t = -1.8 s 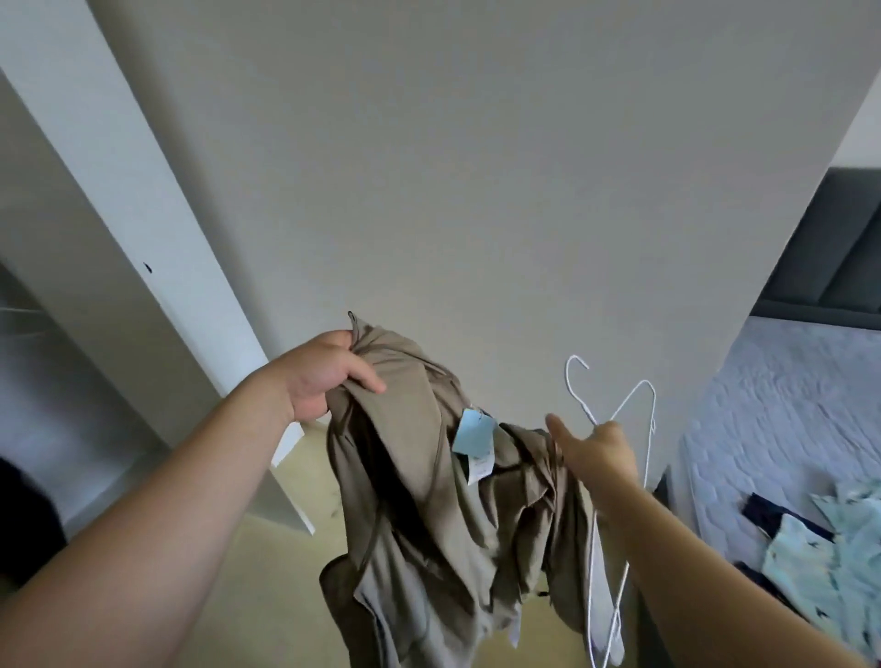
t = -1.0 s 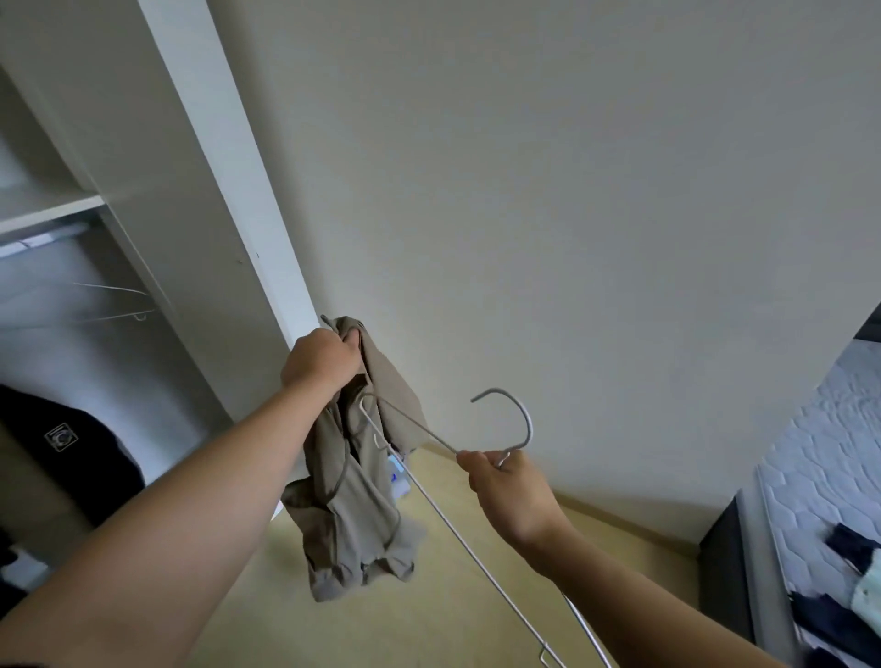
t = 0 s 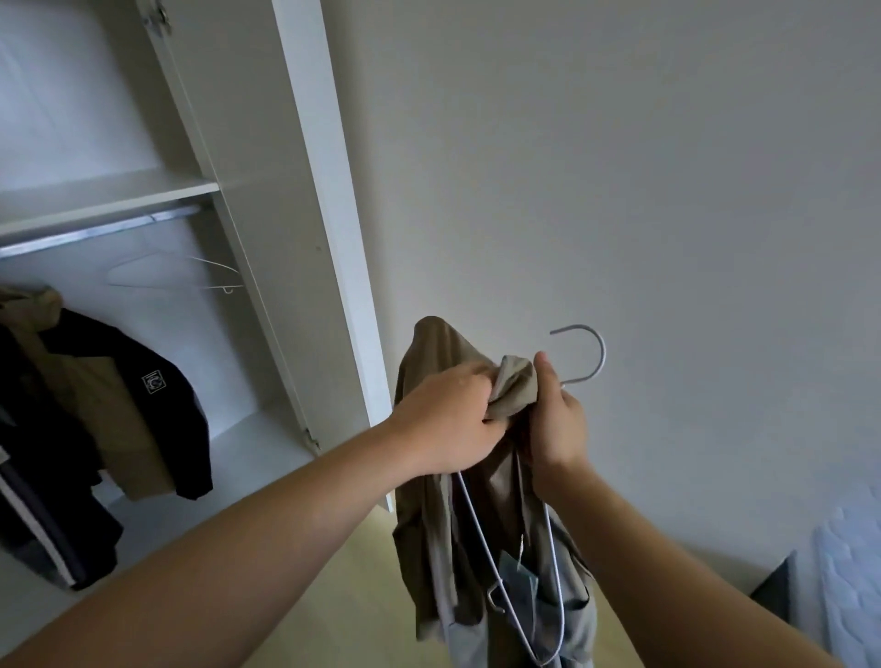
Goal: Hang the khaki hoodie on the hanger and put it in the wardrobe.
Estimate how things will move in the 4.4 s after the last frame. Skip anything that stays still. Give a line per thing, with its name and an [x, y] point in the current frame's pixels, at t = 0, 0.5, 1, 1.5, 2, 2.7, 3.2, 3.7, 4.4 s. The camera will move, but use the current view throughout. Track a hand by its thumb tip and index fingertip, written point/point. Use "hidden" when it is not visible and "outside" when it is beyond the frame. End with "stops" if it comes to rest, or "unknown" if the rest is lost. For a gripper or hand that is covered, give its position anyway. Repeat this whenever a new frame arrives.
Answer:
khaki zip-up hoodie: [475, 503] [503, 484] [432, 462] [405, 486] [420, 495] [425, 485] [406, 493] [372, 509] [382, 519]
white wire hanger: [502, 441] [510, 429] [472, 421] [438, 415] [429, 411] [399, 397] [344, 391] [317, 402] [311, 432]
left hand: [510, 409]/[497, 416] [541, 377]/[532, 369] [498, 377]/[462, 384] [462, 349]/[478, 316] [448, 343]/[464, 333] [409, 339]/[412, 332] [341, 329]/[347, 328] [308, 337]/[315, 337] [300, 372]/[307, 375]
right hand: [540, 355]/[504, 378] [536, 342]/[515, 388] [514, 454]/[496, 423] [423, 517]/[462, 435] [471, 509]/[493, 433] [570, 502]/[569, 517] [546, 442]/[546, 468] [501, 450]/[503, 465] [484, 401]/[499, 401]

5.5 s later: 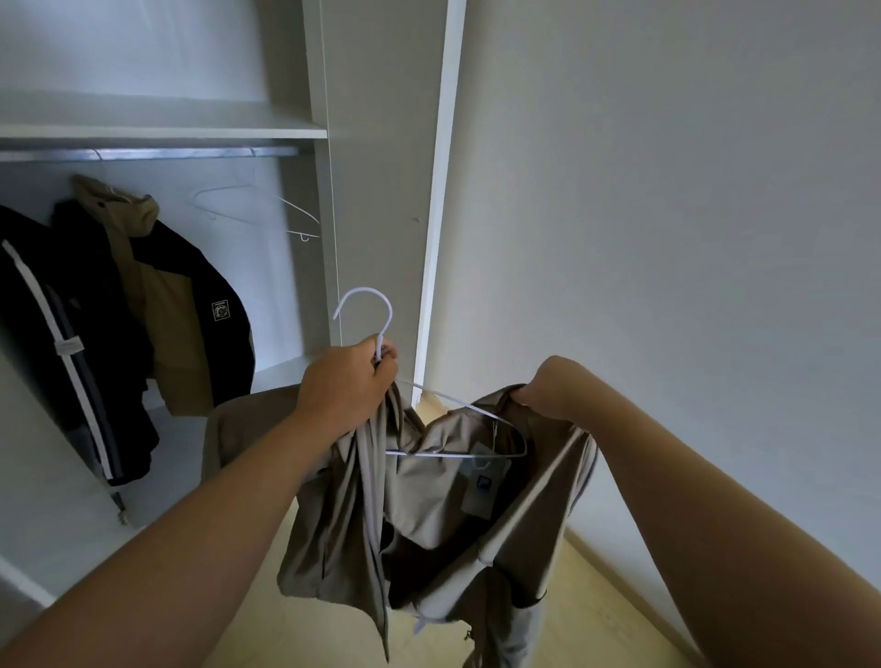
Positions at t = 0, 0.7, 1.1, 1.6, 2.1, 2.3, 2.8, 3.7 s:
khaki zip-up hoodie: [420, 510] [381, 489] [339, 431] [334, 332] [297, 274] [276, 258] [260, 247] [244, 228]
white wire hanger: [381, 413] [359, 394] [326, 344] [323, 262] [292, 227] [277, 217] [258, 199] [243, 185]
left hand: [383, 355]/[389, 357] [366, 354]/[374, 360] [329, 309]/[339, 317] [329, 241]/[323, 231] [284, 232]/[276, 216] [273, 222]/[270, 219] [247, 195]/[254, 199] [236, 189]/[242, 186]
right hand: [526, 383]/[545, 398] [398, 413]/[381, 401] [386, 355]/[394, 331] [357, 268]/[362, 259] [319, 233]/[321, 227] [298, 225]/[303, 223] [280, 208]/[284, 202] [265, 196]/[270, 189]

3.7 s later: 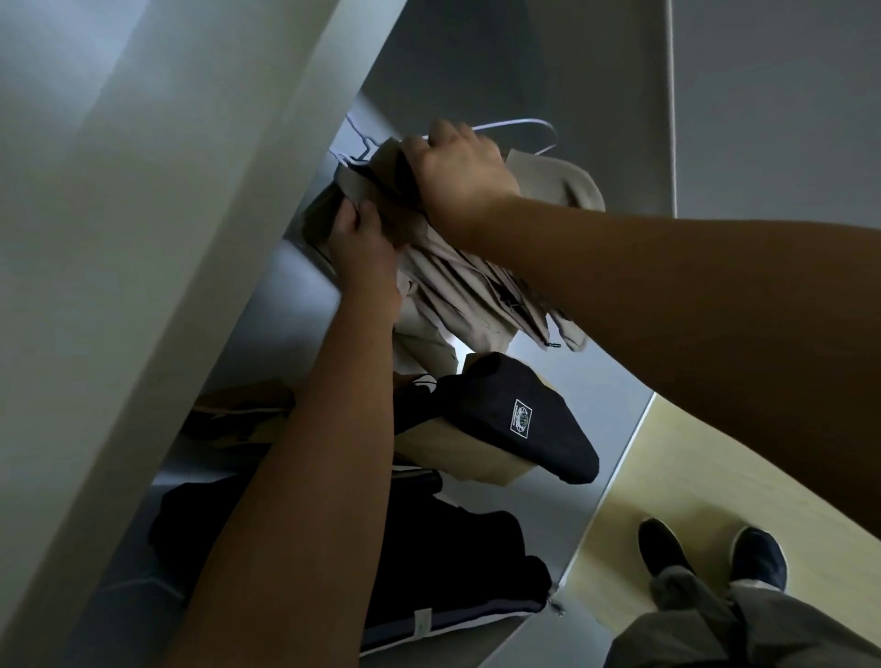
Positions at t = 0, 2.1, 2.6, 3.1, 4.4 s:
khaki zip-up hoodie: [454, 275] [496, 257] [530, 288] [543, 305] [565, 306]
left hand: [368, 209]/[366, 188] [569, 356]/[572, 351] [534, 356]/[538, 356] [548, 367]/[550, 365] [575, 358]/[576, 361]
right hand: [436, 169]/[422, 139] [623, 350]/[608, 340] [582, 368]/[577, 373] [577, 382]/[574, 385] [586, 380]/[584, 383]

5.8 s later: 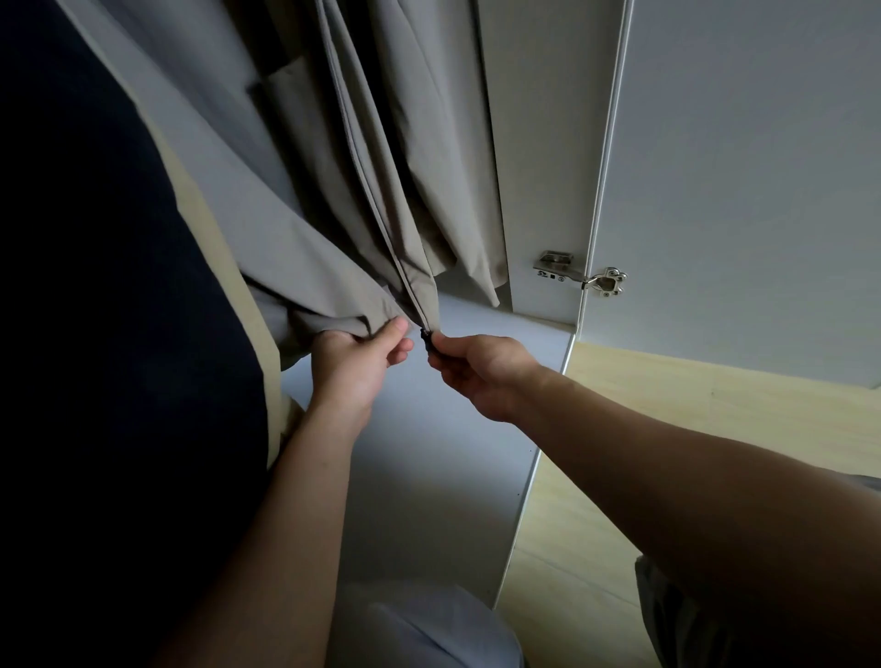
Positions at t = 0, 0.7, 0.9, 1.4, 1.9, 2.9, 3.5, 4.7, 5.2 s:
khaki zip-up hoodie: [337, 165] [345, 175] [348, 179] [355, 173] [361, 204] [367, 204] [357, 170] outside outside
left hand: [398, 323]/[396, 329] [407, 328]/[403, 335] [413, 332]/[403, 341] [416, 334]/[412, 352] [415, 357]/[393, 358] [425, 333]/[415, 337] [399, 313]/[392, 361] [339, 114]/[345, 172] outside/[275, 38]
right hand: [427, 342]/[429, 344] [421, 334]/[424, 337] [423, 336]/[427, 341] [423, 332]/[429, 335] [417, 356]/[427, 361] [396, 284]/[408, 308] [368, 243]/[388, 280] outside outside

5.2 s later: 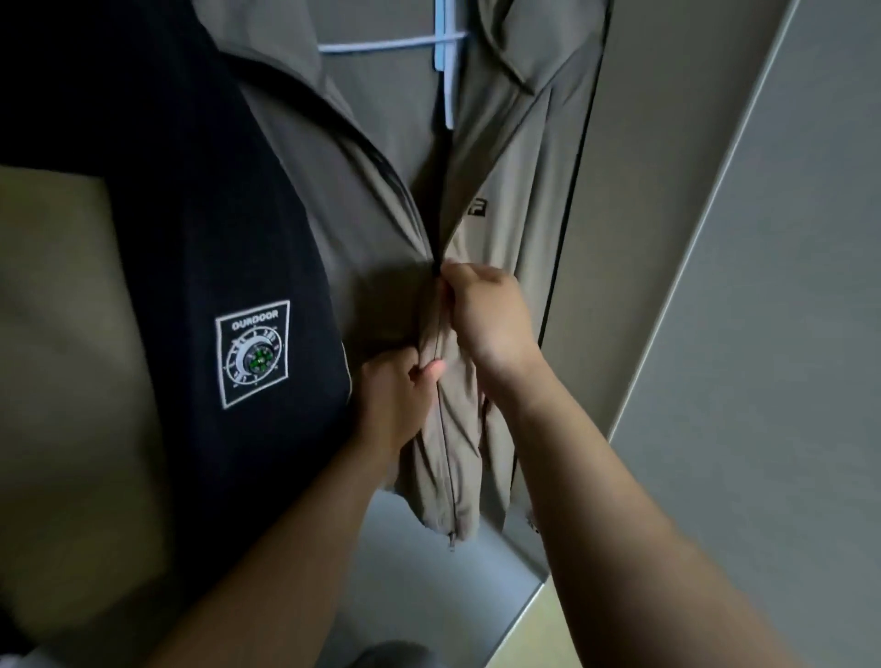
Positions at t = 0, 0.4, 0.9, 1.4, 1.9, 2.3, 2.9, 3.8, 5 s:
khaki zip-up hoodie: [427, 255] [416, 231] [404, 256] [414, 276] [398, 270] [405, 251] [409, 241] [358, 198] [366, 239]
white wire hanger: [392, 21] [392, 21] [392, 21] [392, 21] [392, 21] [392, 21] [392, 21] outside outside
left hand: [439, 359]/[417, 387] [422, 297]/[405, 324] [397, 211]/[382, 226] [377, 172]/[365, 182] [379, 192]/[364, 222] [385, 184]/[364, 215] outside outside outside/[23, 44]
right hand: [448, 268]/[442, 310] [433, 197]/[438, 227] [409, 159]/[411, 186] [387, 103]/[382, 136] [385, 56]/[372, 112] outside/[365, 69] outside outside outside/[606, 19]

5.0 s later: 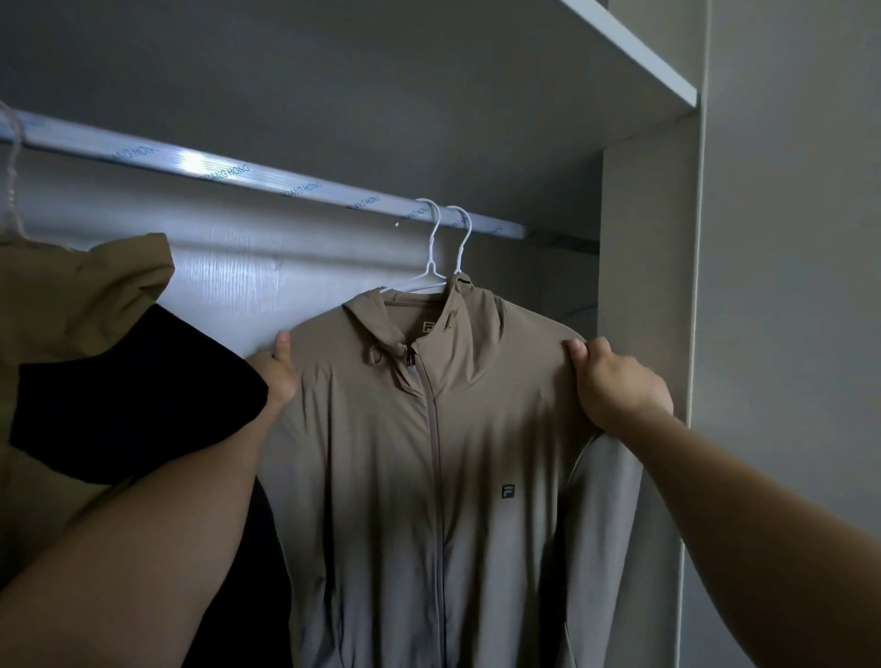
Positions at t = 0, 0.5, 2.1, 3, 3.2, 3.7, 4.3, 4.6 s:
khaki zip-up hoodie: [440, 489] [430, 482] [444, 446] [455, 428] [454, 423] [453, 417] stops
left hand: [280, 333]/[276, 369] [313, 319]/[287, 322] [376, 256]/[389, 259] [407, 281]/[395, 301] [397, 316]/[391, 336] [381, 297]/[396, 285] [398, 301]/[407, 290] [420, 289]/[413, 318]
right hand: [574, 338]/[591, 367] [557, 338]/[561, 340] [468, 288]/[470, 288] [498, 268]/[499, 278] [482, 264]/[489, 276] [499, 295]/[494, 300] [493, 301]/[495, 312] [469, 289]/[491, 310]

